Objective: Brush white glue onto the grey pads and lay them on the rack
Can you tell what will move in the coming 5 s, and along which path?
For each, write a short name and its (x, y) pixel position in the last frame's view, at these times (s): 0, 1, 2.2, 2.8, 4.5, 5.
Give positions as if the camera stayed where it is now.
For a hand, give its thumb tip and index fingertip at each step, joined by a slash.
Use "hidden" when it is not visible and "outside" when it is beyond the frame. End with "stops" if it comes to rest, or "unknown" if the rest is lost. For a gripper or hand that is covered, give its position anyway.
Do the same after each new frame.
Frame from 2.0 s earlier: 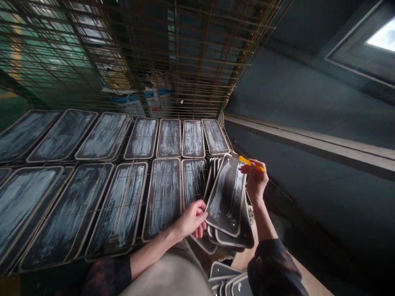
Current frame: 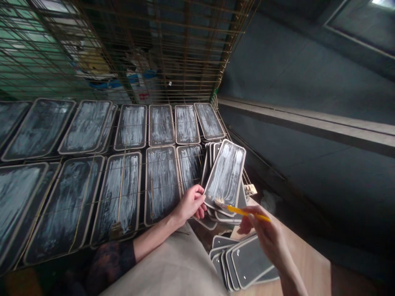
yellow-handled glue brush: (241, 211) (256, 196) (237, 185) (251, 160) hidden hidden
grey pad with beige trim: (226, 177) (225, 177) (225, 176) (226, 177) (25, 218) (31, 219)
left hand: (209, 195)/(205, 196) (209, 195)/(205, 195) (209, 194)/(205, 195) (211, 195)/(206, 195) outside/(10, 251) (1, 266)/(4, 259)
right hand: (251, 216)/(243, 212) (268, 195)/(264, 193) (249, 184)/(245, 184) (259, 162)/(256, 160) unknown

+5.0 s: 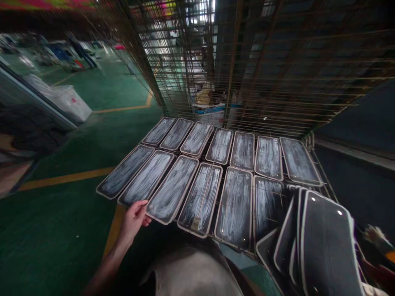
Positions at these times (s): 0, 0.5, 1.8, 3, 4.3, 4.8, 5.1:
grey pad with beige trim: (173, 188) (184, 190) hidden hidden hidden hidden hidden
grey pad with beige trim: (329, 244) (329, 244) (359, 273) (352, 270) (359, 280) (354, 263) (366, 263)

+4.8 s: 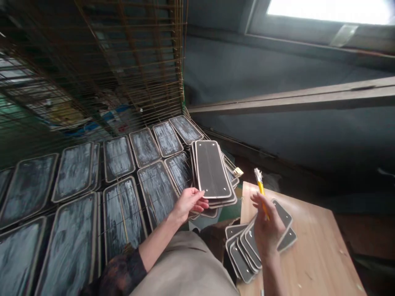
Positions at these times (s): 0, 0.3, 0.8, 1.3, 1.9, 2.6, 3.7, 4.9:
yellow-handled glue brush: (262, 191) (256, 187) (250, 190) (251, 195) (260, 189) (219, 155) (211, 202) (200, 155)
grey pad with beige trim: (212, 169) (213, 165) (221, 164) (226, 166) (200, 180) (197, 182) stops
left hand: (205, 191)/(202, 196) (203, 187)/(202, 190) (210, 186)/(211, 189) (212, 185)/(213, 190) (185, 203)/(183, 208) (181, 202)/(180, 208) (180, 203)/(179, 208) (180, 204)/(181, 203)
right hand: (260, 207)/(259, 196) (244, 194)/(243, 184) (229, 192)/(237, 186) (233, 190)/(238, 190) (247, 195)/(241, 187) (221, 157)/(218, 154) (219, 197)/(214, 199) (203, 157)/(200, 156)

